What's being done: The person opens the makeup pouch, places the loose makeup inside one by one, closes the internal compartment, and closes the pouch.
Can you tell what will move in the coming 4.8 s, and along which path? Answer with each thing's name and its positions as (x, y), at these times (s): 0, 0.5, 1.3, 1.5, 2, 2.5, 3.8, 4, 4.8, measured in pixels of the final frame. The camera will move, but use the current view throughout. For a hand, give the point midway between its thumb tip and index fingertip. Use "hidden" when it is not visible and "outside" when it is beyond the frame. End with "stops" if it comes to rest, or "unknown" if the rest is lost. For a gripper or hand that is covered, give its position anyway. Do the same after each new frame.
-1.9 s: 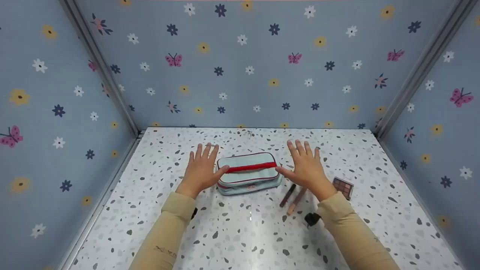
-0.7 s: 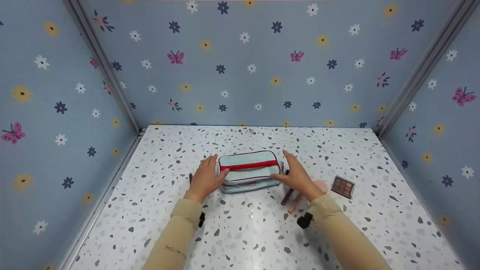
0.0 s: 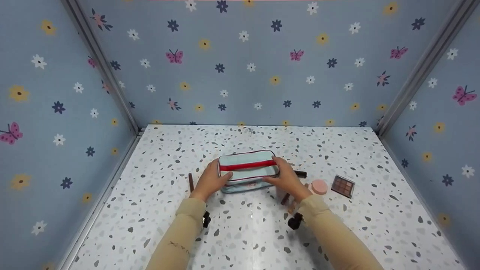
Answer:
light blue makeup pouch with red trim: (248, 171) (247, 171) (246, 175) (246, 176) (247, 180) (247, 182) (251, 185) stops
left hand: (220, 162) (224, 166) (221, 169) (222, 171) (222, 175) (222, 176) (218, 173) (215, 170) (215, 169)
right hand: (263, 164) (260, 167) (259, 174) (259, 177) (260, 181) (261, 182) (238, 183) (238, 184) (241, 186)

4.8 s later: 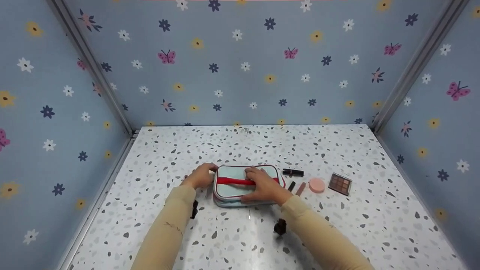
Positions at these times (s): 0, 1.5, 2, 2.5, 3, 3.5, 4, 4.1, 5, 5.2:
left hand: (212, 170) (216, 163) (216, 168) (214, 168) (215, 168) (214, 167) (210, 167) (210, 167) (230, 169) (238, 181)
right hand: (238, 187) (239, 181) (242, 172) (255, 162) (258, 164) (258, 164) (266, 165) stops

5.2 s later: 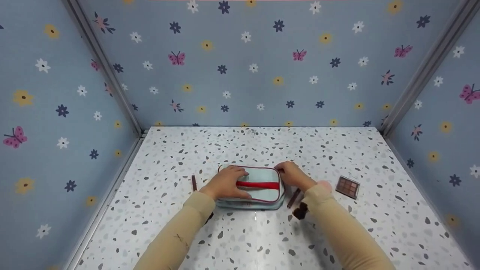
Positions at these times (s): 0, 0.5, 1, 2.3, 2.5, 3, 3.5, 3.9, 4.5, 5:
right hand: (271, 169) (272, 174) (277, 173) (283, 183) (281, 186) (273, 191) (262, 191) (256, 191) (260, 182) (263, 177)

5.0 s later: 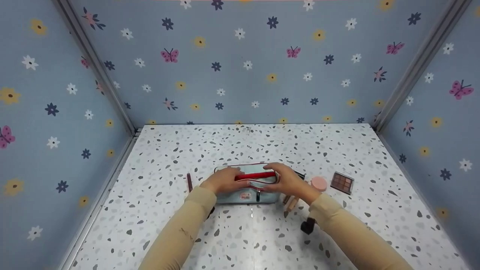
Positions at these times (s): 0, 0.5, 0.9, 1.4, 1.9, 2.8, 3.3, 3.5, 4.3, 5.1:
left hand: (242, 179) (242, 175) (241, 174) (240, 171) (245, 176) (252, 189) (254, 189) (251, 188) (244, 192) (234, 194)

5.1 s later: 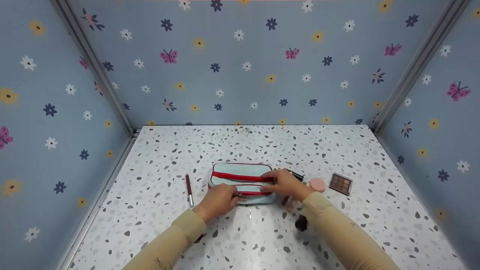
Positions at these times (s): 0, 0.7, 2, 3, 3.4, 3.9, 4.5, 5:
left hand: (232, 195) (222, 196) (205, 195) (197, 189) (197, 186) (198, 180) (199, 173) (202, 169)

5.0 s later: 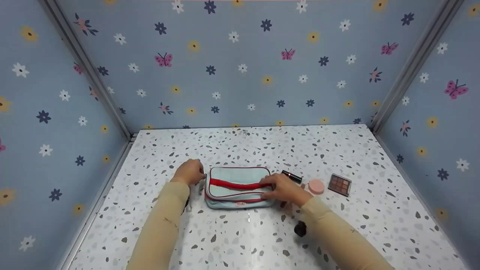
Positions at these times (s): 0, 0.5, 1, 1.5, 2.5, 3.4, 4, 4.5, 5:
left hand: (199, 172) (201, 169) (203, 167) (203, 169) (211, 189) (211, 179) (207, 172) (208, 163) (207, 163)
right hand: (254, 187) (254, 187) (254, 187) (254, 188) (256, 188) (258, 178) (260, 169) (262, 163) (264, 168)

